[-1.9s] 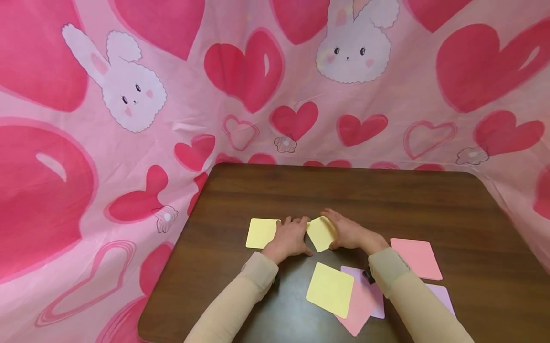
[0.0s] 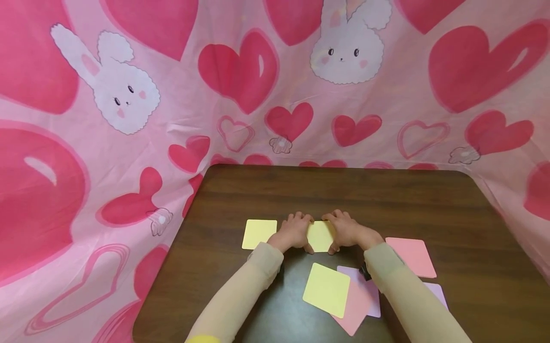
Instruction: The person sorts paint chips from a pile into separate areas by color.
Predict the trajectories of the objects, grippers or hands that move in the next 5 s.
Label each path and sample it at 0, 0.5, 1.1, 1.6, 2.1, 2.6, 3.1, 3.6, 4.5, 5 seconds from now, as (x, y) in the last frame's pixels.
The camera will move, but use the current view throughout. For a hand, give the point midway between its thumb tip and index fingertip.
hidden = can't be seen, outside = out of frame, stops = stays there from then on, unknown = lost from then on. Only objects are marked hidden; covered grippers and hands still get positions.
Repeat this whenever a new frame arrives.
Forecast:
yellow paint chip: (321, 236) (321, 236) (322, 235) (315, 230) (277, 219) (259, 232) stops
left hand: (314, 239) (315, 239) (314, 238) (309, 233) (269, 220) (251, 233) (253, 237) (252, 238) (306, 258) (319, 287)
right hand: (325, 238) (325, 236) (328, 239) (322, 234) (286, 224) (265, 236) (268, 240) (268, 242) (318, 247) (337, 283)

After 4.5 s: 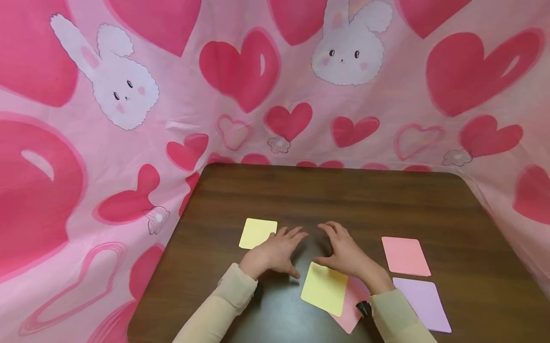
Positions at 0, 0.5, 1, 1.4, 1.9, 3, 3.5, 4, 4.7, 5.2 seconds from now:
yellow paint chip: (324, 288) (325, 288) (326, 289) (327, 288) (327, 283) (266, 229) (260, 232) (260, 234) (260, 234) (268, 234)
left hand: (305, 257) (318, 286) (319, 290) (319, 291) (319, 287) (259, 232) (252, 234) (252, 237) (252, 237) (282, 235)
right hand: (317, 246) (335, 282) (339, 298) (338, 298) (337, 294) (277, 234) (268, 235) (268, 240) (270, 241) (306, 236)

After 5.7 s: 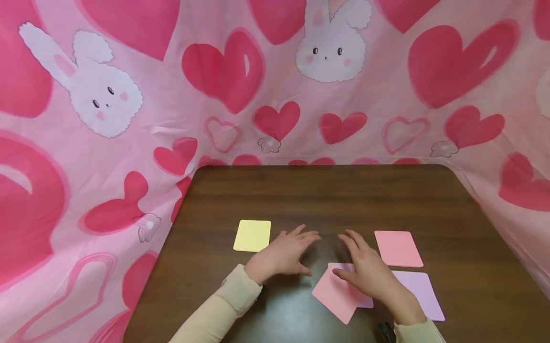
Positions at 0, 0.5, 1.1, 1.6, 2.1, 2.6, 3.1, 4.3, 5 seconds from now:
pink paint chip: (339, 293) (341, 290) (343, 291) (344, 291) (346, 289) (350, 284) (360, 282) (404, 246) (404, 248)
left hand: (317, 259) (337, 286) (337, 291) (337, 292) (337, 292) (338, 287) (348, 285) (397, 251) (397, 256)
right hand: (338, 256) (349, 298) (352, 307) (352, 305) (352, 302) (358, 297) (368, 292) (412, 254) (413, 258)

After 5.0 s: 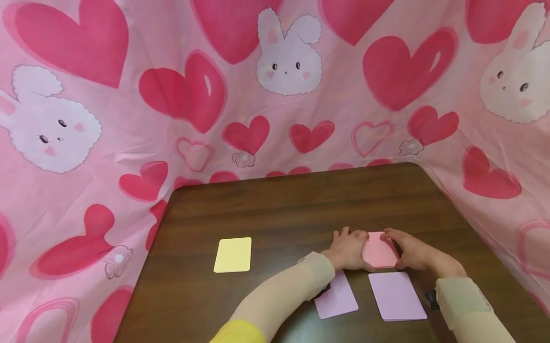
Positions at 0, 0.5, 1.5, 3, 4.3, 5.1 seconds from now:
lavender paint chip: (336, 296) (336, 296) (336, 296) (323, 283) (354, 280) (393, 295)
left hand: (375, 257) (374, 254) (328, 274) (316, 287) (349, 286) (391, 304)
right hand: (390, 258) (391, 256) (354, 273) (342, 292) (374, 289) (415, 299)

